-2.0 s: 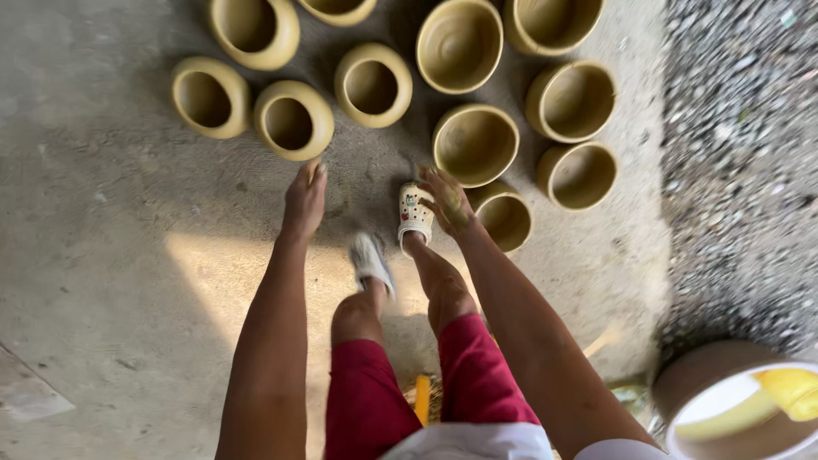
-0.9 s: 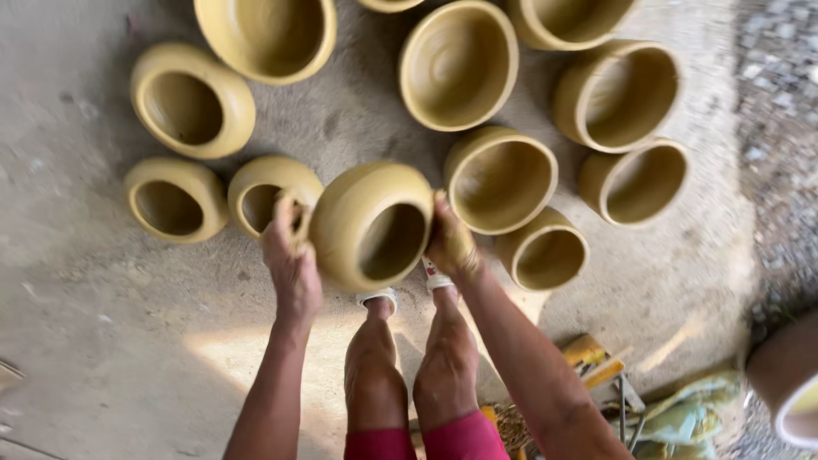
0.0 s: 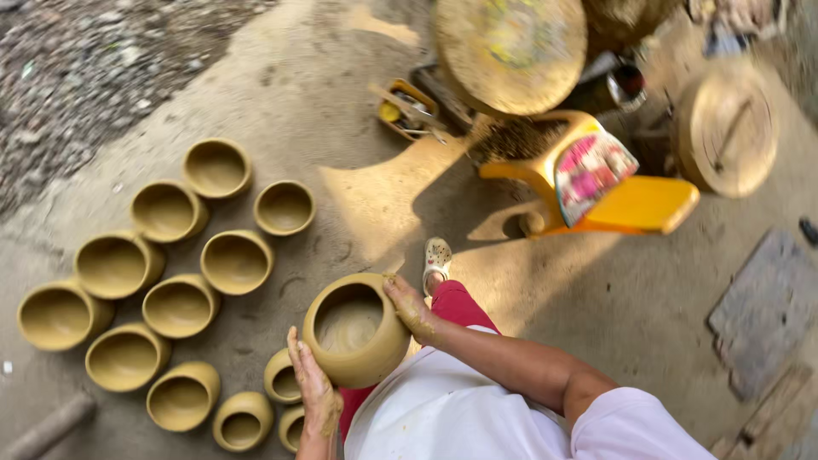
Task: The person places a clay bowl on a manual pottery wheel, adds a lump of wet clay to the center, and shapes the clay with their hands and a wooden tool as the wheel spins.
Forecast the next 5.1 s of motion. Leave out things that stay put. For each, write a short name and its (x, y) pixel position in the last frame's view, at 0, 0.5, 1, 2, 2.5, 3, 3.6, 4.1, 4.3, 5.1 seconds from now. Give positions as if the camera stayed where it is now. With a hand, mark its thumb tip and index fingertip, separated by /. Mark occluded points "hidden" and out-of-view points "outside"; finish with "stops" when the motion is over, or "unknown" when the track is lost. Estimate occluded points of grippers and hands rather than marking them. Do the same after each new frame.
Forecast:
round clay pot: (357, 330) (507, 264) (675, 153) (602, 124) (571, 90) (562, 89) (562, 89) (562, 89) (543, 87) (520, 85)
clay-stained pottery wheel with yellow-green center: (510, 49) (510, 49) (510, 49) (510, 49) (510, 49) (510, 49) (498, 94) (538, 98) (538, 98) (514, 100)
left hand: (298, 343)/(296, 326) (438, 247)/(436, 235) (624, 113)/(605, 118) (570, 118)/(561, 110) (548, 98)/(537, 88) (528, 117)/(504, 113) (525, 158)/(502, 144) (527, 114)/(501, 106) (524, 97)/(505, 87) (481, 135)/(456, 140)
right hand: (385, 281)/(379, 275) (547, 241)/(533, 233) (695, 149)/(674, 150) (613, 140)/(603, 139) (582, 95)/(571, 91) (566, 64)/(576, 46) (643, 57)/(635, 43) (568, 58)/(552, 48) (545, 62)/(535, 48) (605, 38)/(590, 23)

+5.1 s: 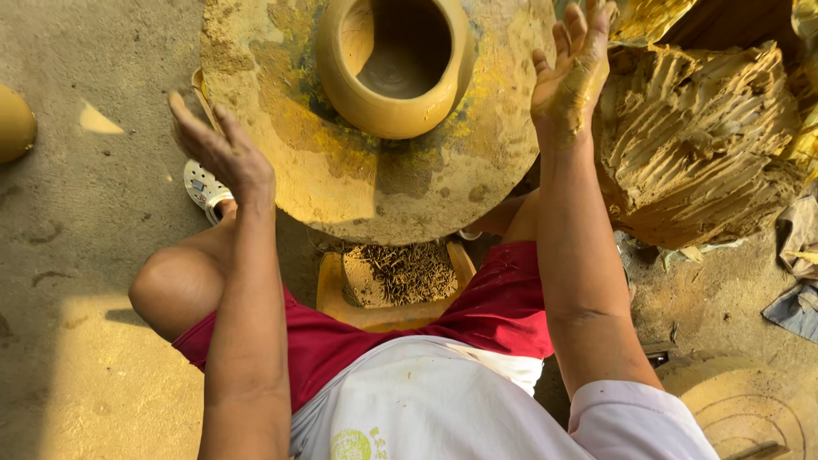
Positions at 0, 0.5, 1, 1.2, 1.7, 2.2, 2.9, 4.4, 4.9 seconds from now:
round clay pot: (394, 61) (407, 75) (436, 68) stops
clay-stained pottery wheel with yellow-green center: (381, 92) (418, 83) stops
lump of wet clay: hidden hidden hidden hidden hidden (680, 182) (608, 214) (441, 235) (406, 238)
left hand: (225, 106)/(179, 93) (359, 23)/outside (363, 38)/outside (347, 92)/(321, 64) (471, 96)/(468, 67) (426, 109)/(415, 83) (395, 158)/(382, 137) (389, 229)/(426, 198) (358, 223)/(397, 199)
right hand: (601, 27)/outside (454, 50)/(460, 15) (513, 60)/(544, 16) (654, 122)/(722, 87) (669, 157)/(704, 140) (616, 198)/(677, 172) (601, 211)/(612, 208) (469, 268)/(444, 227) (526, 224)/(521, 219)

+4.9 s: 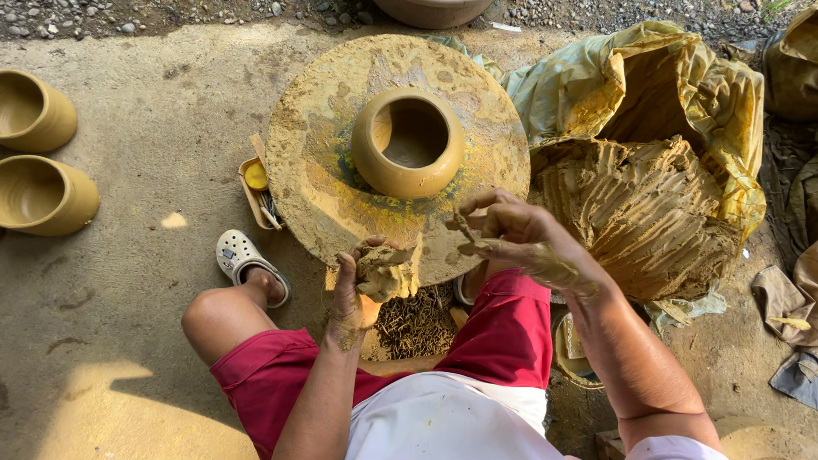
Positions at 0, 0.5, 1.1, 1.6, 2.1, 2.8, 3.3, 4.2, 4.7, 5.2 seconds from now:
lump of wet clay: (387, 270) (403, 281) (411, 264) (420, 256) (429, 256) (428, 276) (457, 279) (394, 273) (403, 282) (437, 254)
left hand: (346, 255)/(380, 239) (355, 261)/(403, 246) (385, 250)/(414, 236) (387, 235)/(415, 230) (393, 237)/(424, 226) (432, 271)/(410, 224) (489, 294)/(461, 241) (337, 239)/(383, 244) (342, 240)/(394, 225) (369, 232)/(426, 223)
right hand: (476, 244)/(473, 241) (585, 115)/(587, 90) (458, 277)/(457, 230) (566, 241)/(590, 209) (562, 241)/(572, 232) (640, 202)/(650, 186) (463, 255)/(456, 259) (576, 211)/(668, 178) (649, 224)/(652, 212) (458, 303)/(465, 256)

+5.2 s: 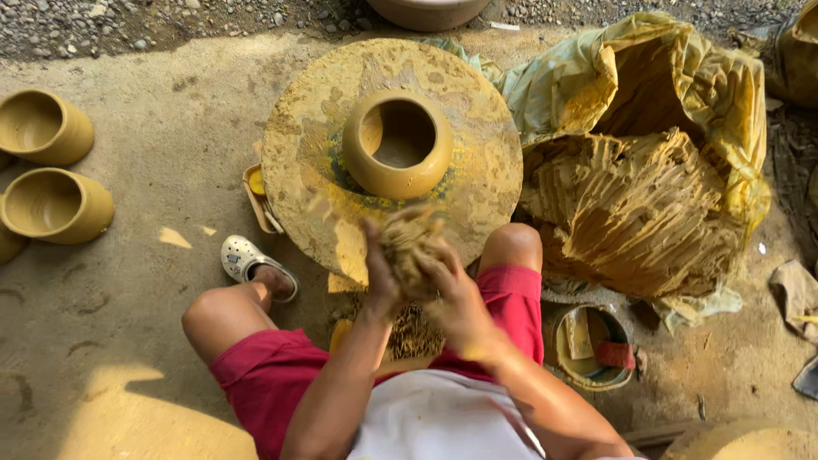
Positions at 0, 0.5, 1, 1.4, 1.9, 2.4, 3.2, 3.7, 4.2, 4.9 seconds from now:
lump of wet clay: (412, 249) (423, 275) (346, 270) (379, 265) (412, 261) (347, 264) (395, 269) (374, 263) (389, 249) (386, 242)
left hand: (347, 230)/(403, 222) (386, 263)/(393, 216) (311, 236)/(349, 224) (330, 248)/(396, 233) (386, 287)/(359, 232) (310, 245)/(359, 224) (358, 232)/(386, 230) (370, 239)/(366, 237) (404, 263)/(400, 231) (422, 266)/(400, 230)
right hand: (430, 295)/(435, 250) (415, 284)/(408, 259) (453, 318)/(446, 267) (419, 304)/(422, 226) (405, 277)/(405, 259) (442, 294)/(431, 250) (411, 258)/(399, 244) (395, 316)/(402, 246) (386, 293)/(422, 217) (388, 281)/(417, 223)

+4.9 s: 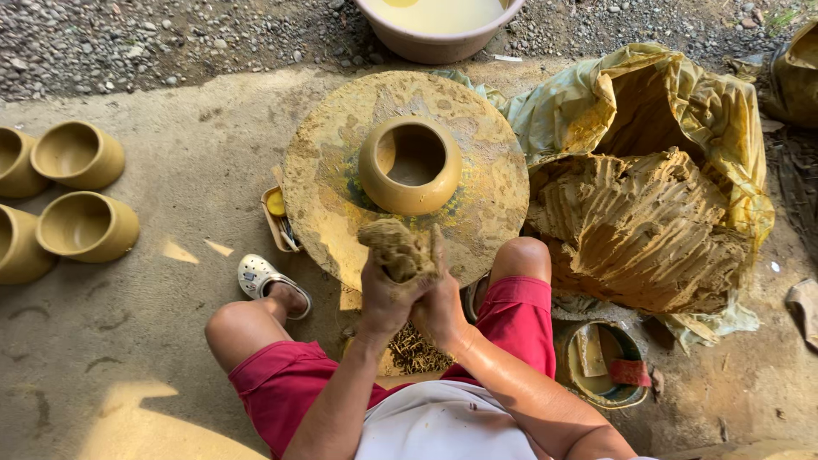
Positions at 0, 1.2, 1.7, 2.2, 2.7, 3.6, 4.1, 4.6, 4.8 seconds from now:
lump of wet clay: (397, 252) (439, 237) (457, 236) (462, 218) (453, 219) (428, 235) (439, 248) (454, 240) (457, 237)
left hand: (433, 273)/(410, 240) (458, 285)/(418, 224) (463, 294)/(453, 238) (451, 254)/(412, 210) (455, 319)/(455, 251) (457, 286)/(444, 252) (466, 303)/(441, 207) (470, 319)/(456, 225) (472, 314)/(454, 231)
right hand: (399, 291)/(426, 234) (422, 237)/(440, 176) (429, 245)/(450, 165) (431, 213)/(487, 156) (451, 205)/(442, 140) (397, 249)/(397, 206) (413, 268)/(401, 219) (432, 224)/(428, 171) (440, 209)/(439, 154)

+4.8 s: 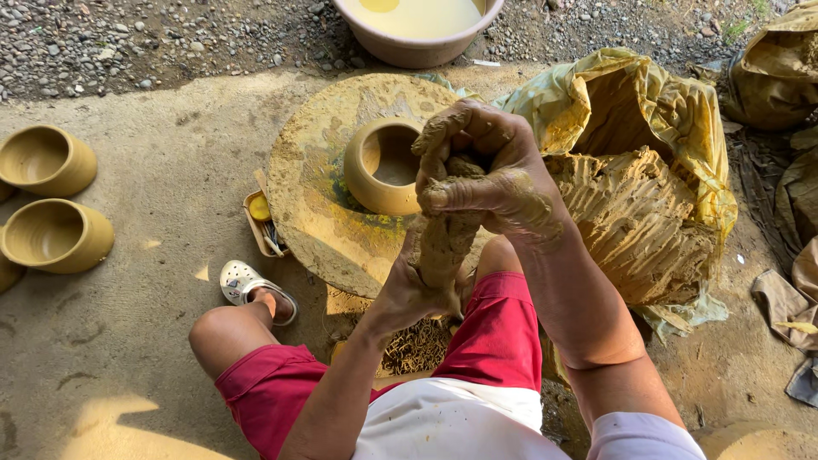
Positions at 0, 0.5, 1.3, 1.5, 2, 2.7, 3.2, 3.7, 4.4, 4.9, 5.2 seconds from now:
lump of wet clay: (449, 227) (466, 201) (464, 148) (464, 152) (462, 150) (459, 141) (453, 138) (442, 143) stops
left hand: (463, 305)/(444, 224) (460, 292)/(434, 222) (389, 195)/(400, 165) (393, 194)/(404, 154) (404, 198)/(406, 136) (418, 202)/(409, 140) (412, 188)/(389, 127) (307, 222)/(279, 214) (401, 207)/(413, 143) (406, 202)/(409, 132) (402, 206)/(409, 136)
right hand: (434, 196)/(432, 142) (483, 138)/(492, 101) (522, 83)/(535, 75) (519, 91)/(530, 82) (515, 85)/(525, 75) (494, 92)/(514, 69) (490, 89)/(499, 74) (469, 118)/(496, 79) (460, 128)/(476, 97) (454, 129)/(470, 101) (454, 128)/(468, 102)

